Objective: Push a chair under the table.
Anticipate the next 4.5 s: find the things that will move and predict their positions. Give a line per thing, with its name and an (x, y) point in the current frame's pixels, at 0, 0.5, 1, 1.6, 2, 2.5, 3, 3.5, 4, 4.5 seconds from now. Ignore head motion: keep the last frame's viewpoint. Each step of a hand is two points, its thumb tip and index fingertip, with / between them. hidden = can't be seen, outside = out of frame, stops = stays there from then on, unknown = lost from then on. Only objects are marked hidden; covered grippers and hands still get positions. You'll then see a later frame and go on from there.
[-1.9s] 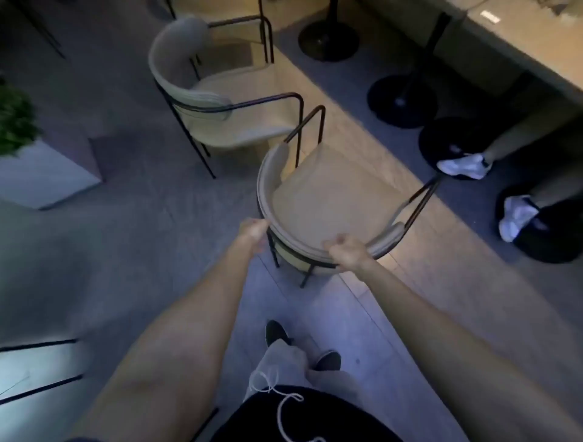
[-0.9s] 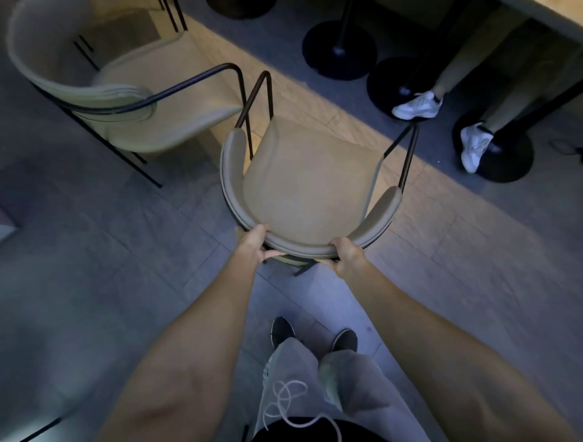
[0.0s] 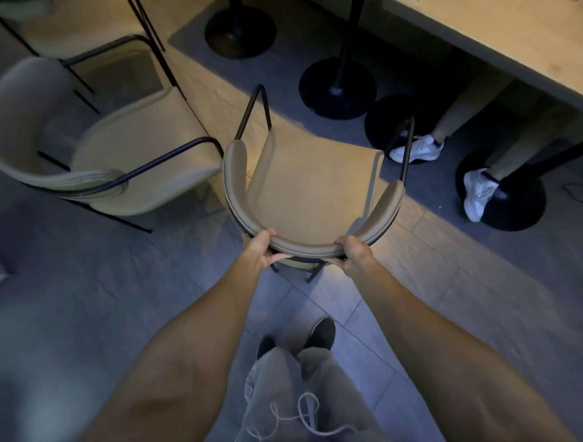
beige armchair with black metal frame: (312, 190) (325, 147) (335, 120) (336, 112) (340, 119) (341, 118) (339, 110) (340, 105) (341, 114) (341, 114)
left hand: (277, 234)/(269, 232) (289, 168)/(282, 170) (304, 128)/(293, 131) (304, 115)/(295, 120) (313, 125)/(303, 131) (324, 122)/(317, 129) (328, 110)/(320, 118) (320, 103)/(310, 119) (274, 69)/(279, 78) (97, 93)/(115, 96)
right hand: (332, 243)/(340, 242) (338, 178)/(343, 182) (350, 138)/(354, 146) (348, 129)/(351, 134) (357, 140)/(361, 144) (366, 138)/(370, 143) (369, 123)/(374, 127) (368, 116)/(372, 122) (326, 71)/(338, 86) (155, 89)/(167, 102)

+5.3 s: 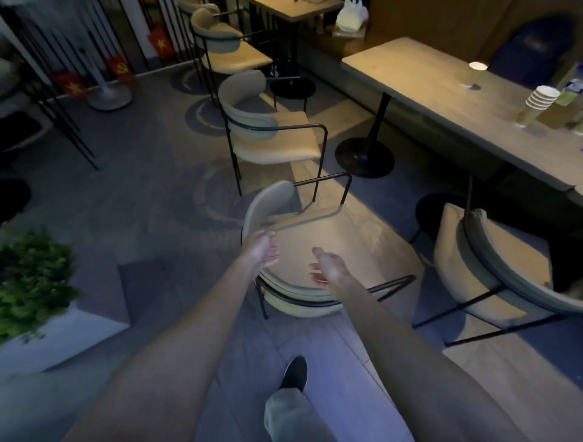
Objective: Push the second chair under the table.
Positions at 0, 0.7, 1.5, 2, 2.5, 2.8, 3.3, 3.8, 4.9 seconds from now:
beige armchair with black metal frame: (310, 255) (320, 251) (321, 256) (334, 245) (351, 226) (359, 208) (375, 188) (392, 178) (396, 171)
left hand: (274, 234)/(274, 234) (249, 250)/(249, 252) (259, 248)/(260, 247) (283, 235)/(280, 239) (310, 207)/(308, 209) (322, 185)/(319, 188) (348, 160)/(343, 164) (373, 149)/(365, 154) (372, 133)/(369, 141)
right hand: (315, 248)/(312, 260) (285, 273)/(283, 284) (281, 273)/(294, 292) (318, 264)/(329, 276) (360, 232)/(370, 241) (370, 205)/(380, 214) (391, 181)/(399, 188) (415, 168)/(421, 175) (404, 156)/(410, 166)

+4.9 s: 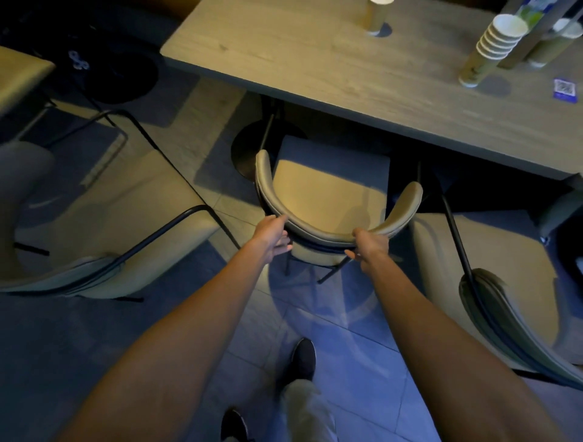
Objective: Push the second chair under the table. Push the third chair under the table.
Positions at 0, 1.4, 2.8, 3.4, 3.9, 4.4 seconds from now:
beige armchair with black metal frame: (100, 219) (100, 219) (139, 224) (170, 196) (198, 172) (216, 163)
left hand: (286, 217)/(285, 222) outside outside/(13, 230) (30, 198)/(48, 195) (77, 162)/(85, 163) (98, 140)/(105, 143)
right hand: (352, 232)/(364, 234) outside (6, 273)/(20, 277) (53, 229)/(61, 232) (104, 184)/(110, 187) (128, 162)/(136, 167)

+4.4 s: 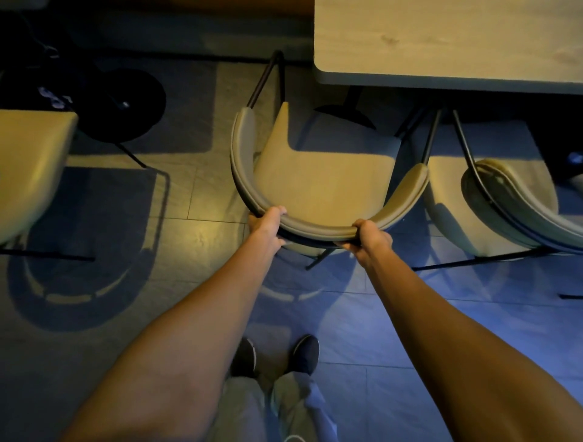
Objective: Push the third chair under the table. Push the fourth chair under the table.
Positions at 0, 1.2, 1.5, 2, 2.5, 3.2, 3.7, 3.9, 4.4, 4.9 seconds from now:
beige armchair with black metal frame: (325, 180) (324, 169) (311, 151) stops
left hand: (289, 210)/(268, 207) (293, 198)/(288, 208) (327, 197)/(326, 204) (566, 270)/(563, 259) outside outside outside outside outside outside
right hand: (351, 227)/(357, 230) (339, 208)/(353, 211) (358, 194)/(389, 186) outside outside outside outside outside outside outside

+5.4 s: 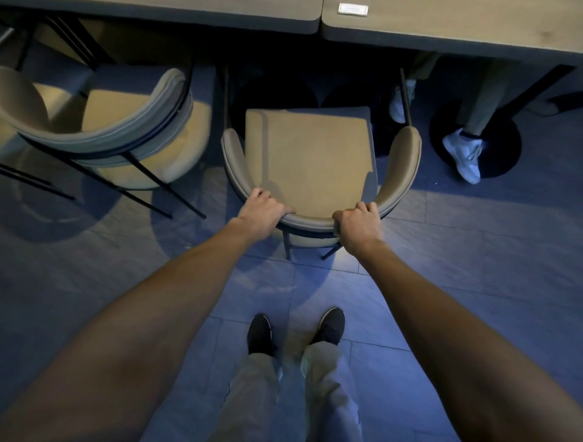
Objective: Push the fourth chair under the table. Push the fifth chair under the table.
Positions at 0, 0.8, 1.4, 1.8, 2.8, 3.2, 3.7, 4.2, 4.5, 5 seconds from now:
left hand: (271, 217)/(295, 206) (264, 219)/(289, 208) (254, 210)/(279, 201) (254, 211)/(279, 203) (257, 205)/(283, 195) (259, 206)/(286, 196) (255, 208)/(281, 197) (263, 202)/(271, 188) (207, 177)/(212, 157) (63, 141)/(70, 122)
right hand: (347, 223)/(341, 222) (330, 227)/(336, 224) (314, 226)/(325, 220) (322, 224)/(323, 219) (327, 216)/(325, 213) (328, 214)/(328, 211) (323, 218)/(325, 214) (289, 212)/(297, 191) (226, 196)/(234, 168) (86, 154)/(99, 124)

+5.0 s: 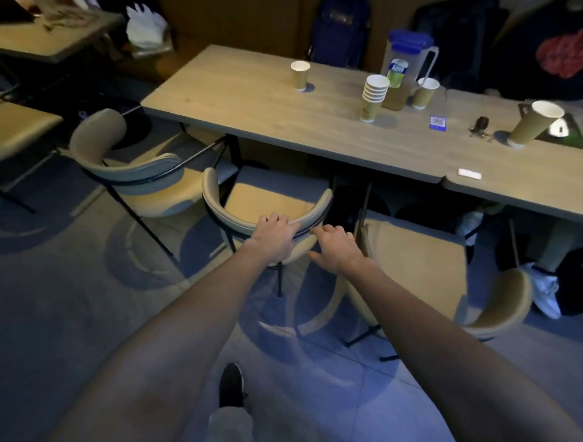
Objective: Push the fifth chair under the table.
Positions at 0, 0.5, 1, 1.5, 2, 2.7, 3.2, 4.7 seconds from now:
beige armchair with black metal frame: (271, 208) (268, 204) (267, 208) (264, 214) (269, 223) (271, 222) (271, 223) (266, 221)
left hand: (294, 240)/(295, 226) (248, 235)/(254, 223) (238, 231)/(254, 226) (230, 242)/(250, 238) (233, 250)/(254, 248) (240, 252)/(259, 249) (241, 255)/(263, 249) (238, 248)/(248, 243)
right hand: (308, 253)/(314, 232) (274, 238)/(281, 222) (279, 234)/(280, 230) (273, 246)/(274, 242) (272, 260)/(277, 256) (278, 261)/(282, 256) (284, 262)/(284, 258) (281, 261)/(287, 253)

